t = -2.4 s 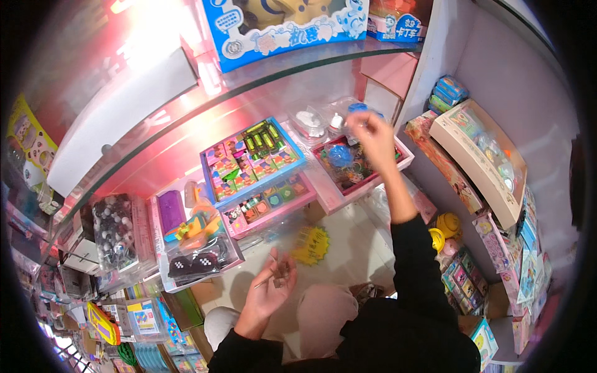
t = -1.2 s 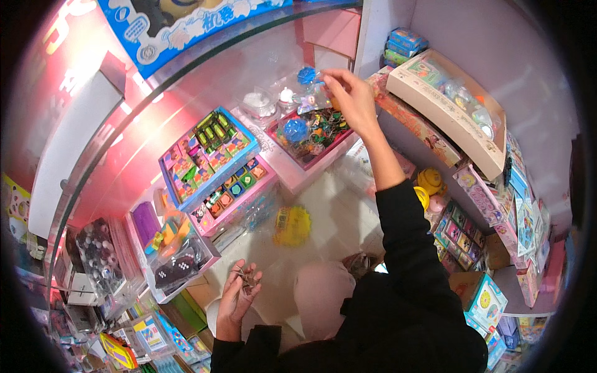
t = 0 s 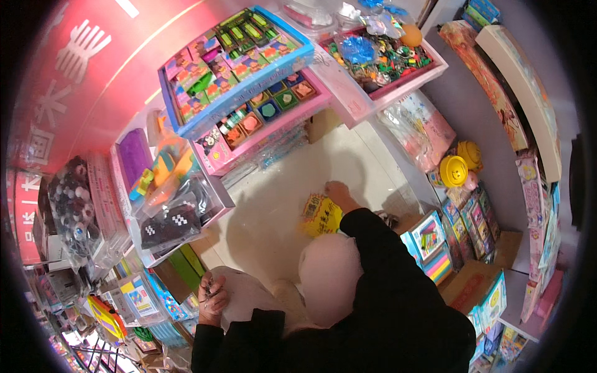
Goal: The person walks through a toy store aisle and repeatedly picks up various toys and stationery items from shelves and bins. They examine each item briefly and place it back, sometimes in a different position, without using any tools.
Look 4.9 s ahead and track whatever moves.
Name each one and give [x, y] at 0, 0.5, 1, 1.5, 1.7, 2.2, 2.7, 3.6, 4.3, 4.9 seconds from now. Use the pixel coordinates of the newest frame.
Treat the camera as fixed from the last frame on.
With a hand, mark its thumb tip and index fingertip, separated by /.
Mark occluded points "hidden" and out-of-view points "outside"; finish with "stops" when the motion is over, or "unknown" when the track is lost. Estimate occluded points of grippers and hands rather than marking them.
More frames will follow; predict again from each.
pinkish-gray cleaning rag: [386, 220] [369, 229] [387, 226] [388, 196] [402, 146] [357, 131] [395, 168] [421, 137] [387, 164] hidden
bunch of small metal hardware pieces: [209, 292] [208, 289] [219, 278] [283, 223] [331, 161] [343, 146] [333, 149] [336, 142] [328, 214] outside
left hand: [200, 280]/[202, 285] [201, 281]/[203, 281] [214, 268]/[218, 267] [298, 204]/[301, 200] [335, 138]/[335, 139] [344, 132]/[345, 133] [339, 127]/[342, 131] [343, 119]/[345, 128] [322, 188]/[330, 184] [292, 371]/[302, 338]
right hand: [328, 190]/[330, 190] [375, 227]/[382, 220] [385, 216]/[386, 212] [436, 161]/[413, 148] [389, 67]/[382, 63] [345, 92]/[348, 90] [390, 106]/[389, 101] [387, 107]/[385, 101] [354, 123]/[346, 121] unknown

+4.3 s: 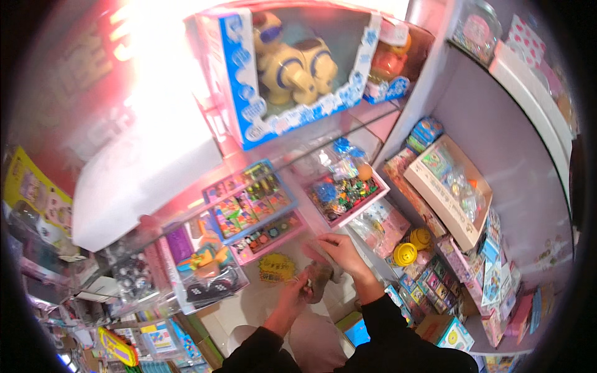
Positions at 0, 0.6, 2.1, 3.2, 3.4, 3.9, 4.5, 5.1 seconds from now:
pinkish-gray cleaning rag: [318, 269] [347, 295] hidden hidden hidden hidden hidden hidden
bunch of small metal hardware pieces: [305, 289] [283, 365] hidden hidden hidden hidden hidden hidden
left hand: [302, 274]/[307, 272] [287, 348]/[291, 337] unknown
right hand: [318, 242]/[315, 240] [382, 285]/[361, 245] unknown

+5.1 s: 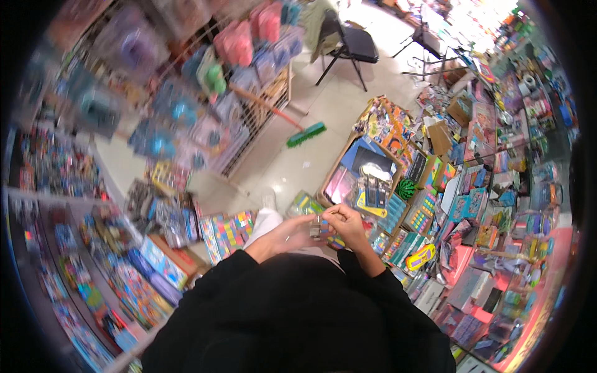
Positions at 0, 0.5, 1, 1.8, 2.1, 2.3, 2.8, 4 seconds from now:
bunch of small metal hardware pieces: [318, 229] [307, 152] [364, 72] [416, 48] [412, 36] [410, 26] [418, 25] outside
left hand: [314, 215]/[327, 221] [309, 141]/[316, 152] [362, 75]/[365, 76] [420, 44]/[418, 47] [416, 32]/[415, 39] [414, 24]/[413, 28] [418, 23]/[419, 27] outside
right hand: [323, 215]/[322, 215] [320, 138]/[314, 143] [375, 64]/[369, 66] [426, 55]/[420, 54] [424, 39]/[419, 38] [421, 27]/[415, 29] [424, 28]/[421, 27] outside

